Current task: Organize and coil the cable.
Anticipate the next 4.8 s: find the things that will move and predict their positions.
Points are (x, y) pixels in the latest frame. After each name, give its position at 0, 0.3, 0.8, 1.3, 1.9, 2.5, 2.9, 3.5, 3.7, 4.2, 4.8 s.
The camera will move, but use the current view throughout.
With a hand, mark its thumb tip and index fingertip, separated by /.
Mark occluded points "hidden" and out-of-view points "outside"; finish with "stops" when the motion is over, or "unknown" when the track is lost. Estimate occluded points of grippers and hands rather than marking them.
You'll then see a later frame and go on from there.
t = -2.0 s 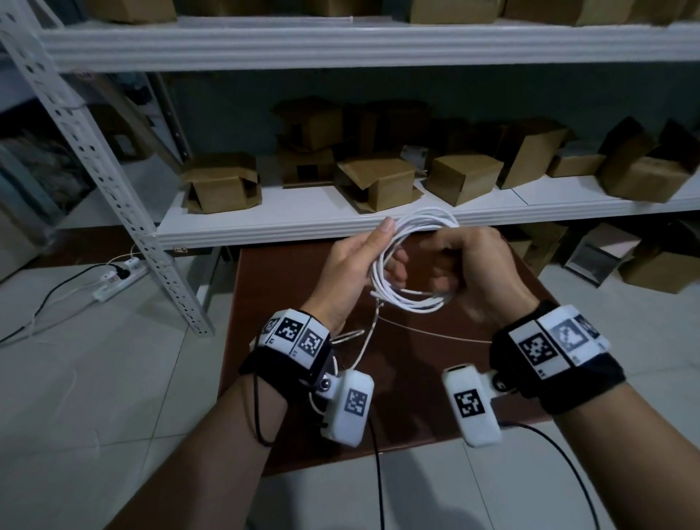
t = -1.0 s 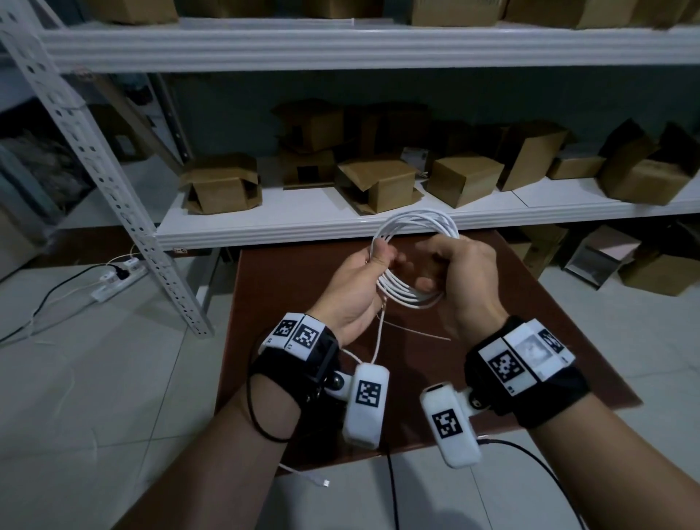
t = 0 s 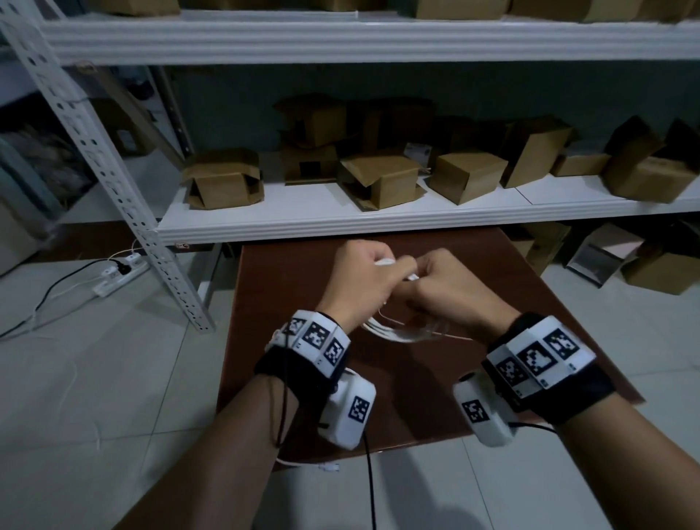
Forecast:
white cable: (400, 311) (402, 312) (403, 325) (404, 302) (396, 315) (401, 333) (407, 278) (393, 294) (398, 309) (412, 261) (408, 262)
left hand: (408, 262)/(389, 280) (368, 205)/(398, 244) (377, 221)/(386, 216) (393, 221)/(402, 265) (407, 245)/(393, 280) (414, 233)/(404, 249) (398, 212)/(398, 255) (403, 241)/(379, 263) (418, 255)/(395, 278) (388, 206)/(404, 242) (394, 206)/(382, 242)
right hand: (400, 292)/(410, 306) (388, 276)/(408, 298) (384, 258)/(393, 300) (403, 238)/(416, 272) (412, 265)/(406, 285) (400, 280)/(423, 298) (427, 243)/(453, 255) (401, 274)/(403, 294) (401, 285)/(415, 292) (439, 233)/(474, 238) (424, 238)/(459, 250)

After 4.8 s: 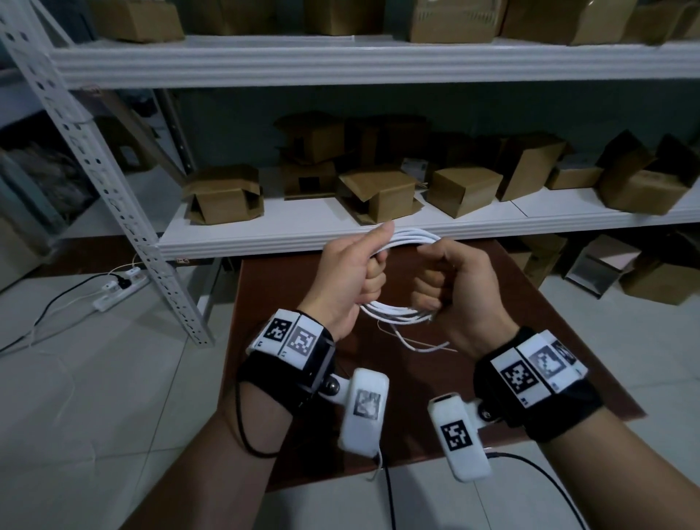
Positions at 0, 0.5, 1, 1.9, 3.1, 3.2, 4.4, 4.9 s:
white cable: (405, 278) (403, 312) (404, 301) (405, 313) (454, 229) (457, 227) (464, 234) (432, 245)
left hand: (390, 224)/(379, 258) (414, 257)/(388, 290) (413, 245)/(393, 280) (419, 242)/(385, 290) (412, 335)/(444, 336) (427, 349)/(463, 340) (313, 287)/(304, 290) (344, 227)/(367, 273)
right hand: (420, 254)/(454, 266) (405, 292)/(417, 293) (409, 279)/(408, 279) (412, 283)/(419, 296) (481, 212)/(516, 231) (484, 209)/(519, 228) (496, 217)/(521, 232) (457, 228)/(488, 242)

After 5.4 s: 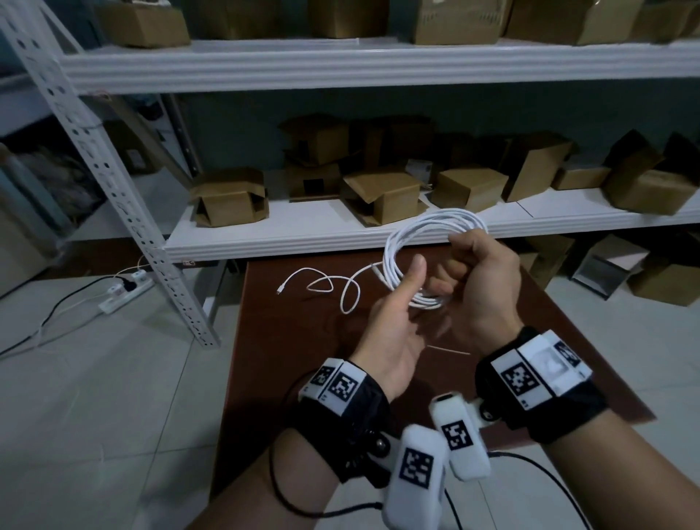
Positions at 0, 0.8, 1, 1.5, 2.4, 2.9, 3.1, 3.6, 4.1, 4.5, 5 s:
white cable: (427, 257) (382, 276) (385, 274) (400, 287) (415, 311) (413, 297) (412, 301) (403, 290) (398, 313) (393, 321) (371, 313)
left hand: (424, 258)/(442, 287) (343, 269)/(374, 297) (340, 259)/(374, 287) (356, 224)/(374, 287) (412, 236)/(401, 291) (395, 250)/(390, 275) (394, 254)/(391, 286) (389, 233)/(382, 271) (394, 238)/(395, 289) (397, 264)/(386, 297) (368, 248)/(362, 287)
right hand: (450, 242)/(474, 261) (381, 292)/(376, 309) (388, 286)/(386, 306) (389, 283)/(405, 302) (407, 278)/(419, 303) (407, 265)/(424, 284) (408, 272)/(423, 289) (404, 264)/(401, 280) (393, 286)/(412, 245) (397, 279)/(387, 275) (425, 250)/(424, 262)

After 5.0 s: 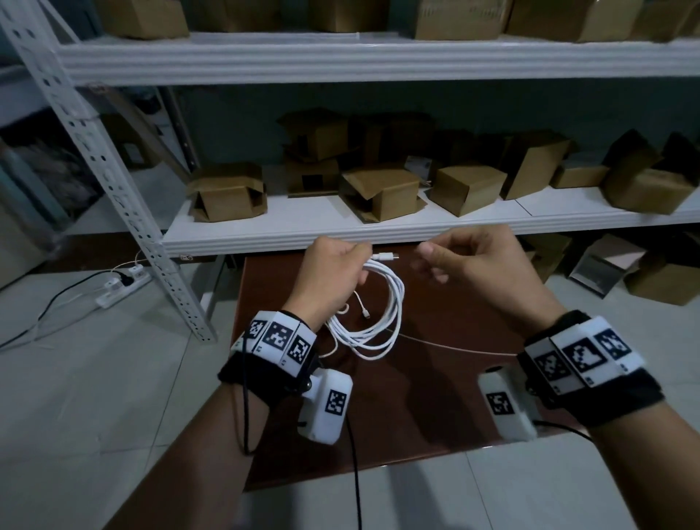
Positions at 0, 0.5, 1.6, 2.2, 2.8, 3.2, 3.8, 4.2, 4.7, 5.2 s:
white cable: (369, 308) (377, 313) (370, 310) (374, 313) (387, 336) (385, 342) (402, 288) (391, 273) (400, 310) (399, 275)
left hand: (366, 243)/(359, 282) (381, 249)/(371, 289) (373, 242)/(357, 285) (382, 249)/(368, 289) (410, 247)/(394, 271) (403, 248)/(388, 274) (398, 233)/(393, 246) (373, 222)/(368, 234) (403, 236)/(395, 245) (397, 225)/(383, 232)
right hand: (422, 245)/(421, 257) (402, 267)/(409, 275) (419, 271)/(407, 280) (425, 269)/(430, 278) (395, 311)/(404, 320) (391, 313)/(387, 323) (421, 257)/(449, 264) (403, 256)/(429, 271) (401, 287)/(405, 295) (406, 267)/(434, 275)

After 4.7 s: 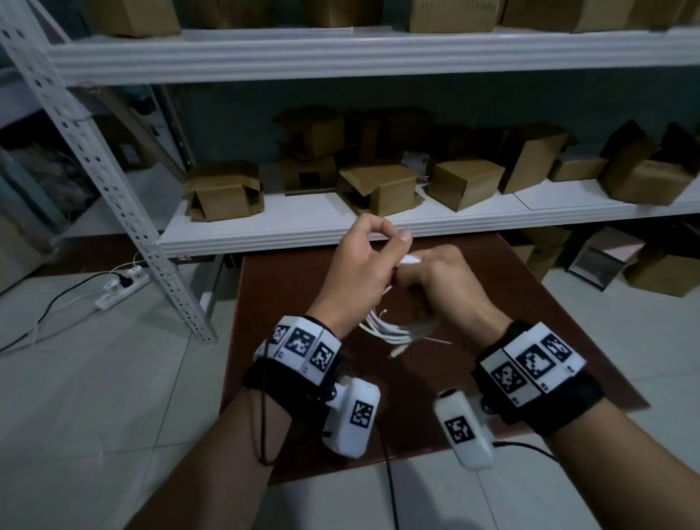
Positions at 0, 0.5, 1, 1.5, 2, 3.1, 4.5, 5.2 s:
white cable: (398, 306) (396, 271) (405, 288) (419, 267) (422, 265) (413, 263) (395, 293) (404, 346)
left hand: (399, 231)/(392, 240) (393, 220)/(380, 228) (410, 231)/(402, 242) (393, 228)/(414, 247) (386, 294)/(381, 263) (361, 243)/(377, 251) (389, 230)/(377, 278) (444, 279)/(413, 259)
right hand: (399, 283)/(403, 291) (404, 263)/(432, 270) (412, 271)/(418, 279) (428, 245)/(437, 247) (436, 246)/(468, 248) (424, 248)/(454, 258) (381, 287)/(387, 289) (400, 309)/(400, 302)

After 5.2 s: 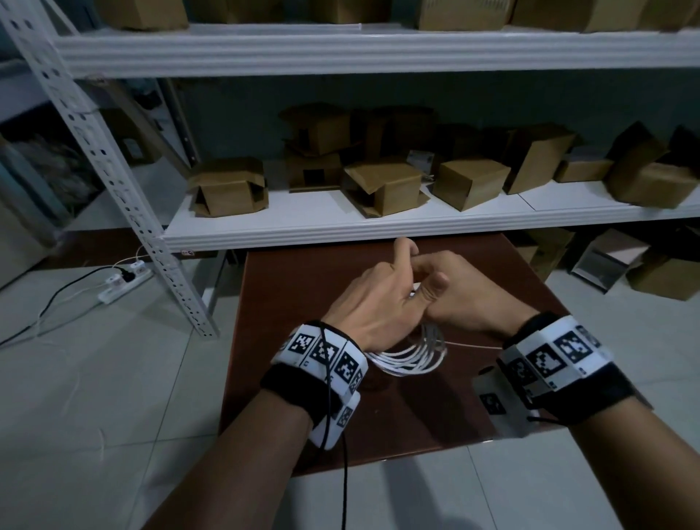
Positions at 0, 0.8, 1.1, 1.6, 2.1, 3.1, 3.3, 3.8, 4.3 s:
white cable: (410, 344) (401, 319) (413, 272) (401, 289) (400, 302) (405, 261) (402, 272) (408, 294) (418, 265)
left hand: (452, 278)/(420, 257) (422, 228)/(396, 234) (399, 209)/(392, 225) (411, 232)/(385, 233) (415, 229)/(392, 233) (381, 208)/(375, 228) (399, 215)/(381, 226) (434, 229)/(405, 237) (408, 217)/(399, 228)
right hand: (406, 307)/(406, 301) (391, 283)/(395, 302) (417, 253)/(422, 257) (405, 276)/(413, 286) (390, 270)/(384, 284) (402, 246)/(400, 253) (400, 264)/(400, 273) (409, 277)/(401, 276) (421, 252)/(423, 236)

